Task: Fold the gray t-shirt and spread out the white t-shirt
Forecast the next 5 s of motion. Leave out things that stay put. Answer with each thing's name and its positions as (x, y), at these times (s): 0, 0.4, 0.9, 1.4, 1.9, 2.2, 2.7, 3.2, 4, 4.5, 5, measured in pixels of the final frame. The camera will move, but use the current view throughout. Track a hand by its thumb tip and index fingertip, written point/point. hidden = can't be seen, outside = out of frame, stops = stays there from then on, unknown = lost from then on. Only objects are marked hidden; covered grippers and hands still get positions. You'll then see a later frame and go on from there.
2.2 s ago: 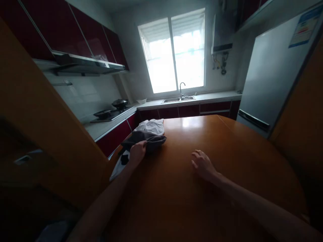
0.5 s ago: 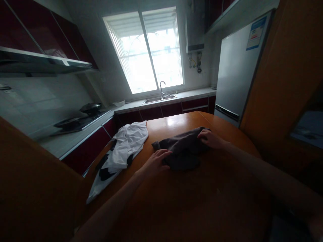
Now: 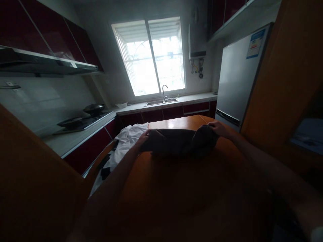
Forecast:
gray t-shirt with black lettering: (180, 142) (183, 143) (182, 146) (197, 143) (201, 140) (202, 141) (184, 141) (193, 154) (190, 157) (192, 169) (193, 170)
left hand: (154, 134)/(154, 133) (153, 136)/(153, 139) (172, 146)/(175, 141) (168, 132)/(170, 131) (162, 139)/(162, 141) (177, 137)/(177, 133) (164, 153)/(161, 149) (161, 154)/(162, 144) (166, 173)/(172, 163) (173, 131)/(173, 131) unknown

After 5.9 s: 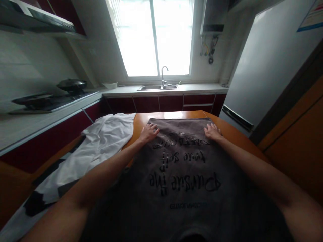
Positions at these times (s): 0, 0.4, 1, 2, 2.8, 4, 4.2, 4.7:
gray t-shirt with black lettering: (183, 168) (183, 160) (181, 167) (184, 178) (185, 203) (189, 179) (189, 176) (188, 187)
left hand: (159, 130)/(157, 125) (161, 122)/(157, 118) (157, 209)/(166, 186) (122, 183)/(127, 175) (106, 180)/(103, 178) (148, 176)/(149, 162) (142, 171)/(141, 158) (148, 193)/(153, 174)
right hand: (204, 127)/(207, 124) (202, 120)/(207, 118) (197, 198)/(189, 179) (168, 217)/(169, 190) (168, 215)/(166, 199) outside/(152, 217) outside/(153, 218) outside/(151, 219)

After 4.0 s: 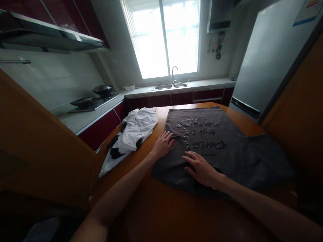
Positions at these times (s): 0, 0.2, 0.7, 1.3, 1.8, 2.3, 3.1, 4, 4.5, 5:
left hand: (174, 142)/(173, 135) (169, 140)/(167, 134) (177, 149)/(178, 140) (180, 158)/(183, 147) (183, 159)/(188, 149) (184, 159)/(188, 148) unknown
right hand: (186, 167)/(181, 158) (185, 172)/(181, 160) (185, 174)/(181, 159) (185, 202)/(174, 178) (184, 204)/(172, 182) (224, 138)/(219, 134) (319, 149)/(298, 146) (250, 143)/(240, 136) (238, 126)/(235, 125) (229, 135)/(231, 128)

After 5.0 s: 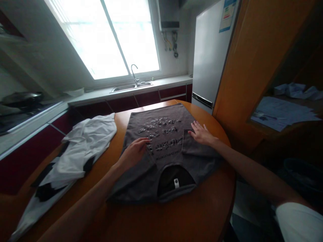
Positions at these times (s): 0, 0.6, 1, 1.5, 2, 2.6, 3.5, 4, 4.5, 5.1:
left hand: (147, 145)/(152, 143) (144, 156)/(142, 146) (142, 153)/(139, 144) (143, 153)/(140, 143) (135, 149)/(133, 142) (140, 153)/(139, 143) (144, 155)/(142, 144) (146, 156)/(143, 146) (151, 164)/(149, 149) (150, 173)/(154, 157)
right hand: (188, 131)/(190, 124) (183, 139)/(187, 132) (189, 133)/(195, 127) (188, 133)/(193, 126) (185, 137)/(189, 130) (184, 137)/(187, 131) (186, 134)/(190, 128) (190, 133)/(197, 128) (181, 142)/(185, 133) (181, 148)/(178, 139)

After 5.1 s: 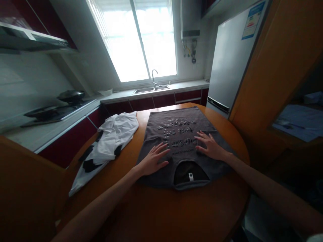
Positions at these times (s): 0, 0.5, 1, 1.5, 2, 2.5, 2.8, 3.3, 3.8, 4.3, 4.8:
gray t-shirt with black lettering: (179, 140) (179, 140) (179, 140) (180, 142) (179, 149) (178, 142) (178, 139) (178, 138) (178, 135) stops
left hand: (168, 163)/(171, 150) (150, 185)/(157, 182) (137, 180)/(151, 176) (138, 180)/(147, 177) (124, 184)/(133, 186) (129, 156)/(131, 156) (142, 148)/(142, 148) (138, 141)/(138, 141) (143, 136)/(142, 135) (157, 133)/(160, 130) (179, 143)/(178, 136)
right hand: (197, 146)/(194, 138) (221, 174)/(217, 171) (230, 167)/(218, 164) (234, 165)/(224, 162) (238, 178)/(229, 176) (221, 141)/(220, 144) (207, 137)/(209, 138) (214, 131)/(215, 131) (210, 129)/(212, 130) (199, 127)/(198, 125) (181, 141)/(183, 134)

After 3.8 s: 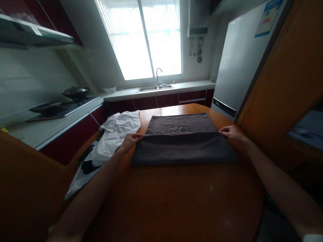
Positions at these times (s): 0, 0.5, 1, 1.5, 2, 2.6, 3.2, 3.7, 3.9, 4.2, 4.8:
left hand: (145, 138)/(144, 137) (160, 136)/(162, 132) (183, 147)/(181, 139) (181, 144)/(179, 136) (177, 141)/(175, 134) (155, 138)/(155, 138) (156, 136)/(157, 133) (184, 148)/(183, 140) (182, 150)/(184, 141) (174, 145)/(175, 137) (150, 151)/(151, 144)
right hand: (217, 133)/(218, 134) (205, 130)/(204, 129) (184, 145)/(187, 137) (187, 140)/(190, 132) (190, 140)/(191, 133) (205, 133)/(204, 133) (205, 132)/(205, 132) (186, 146)/(187, 138) (184, 152)/(182, 142) (191, 143)/(190, 135) (214, 148)/(215, 140)

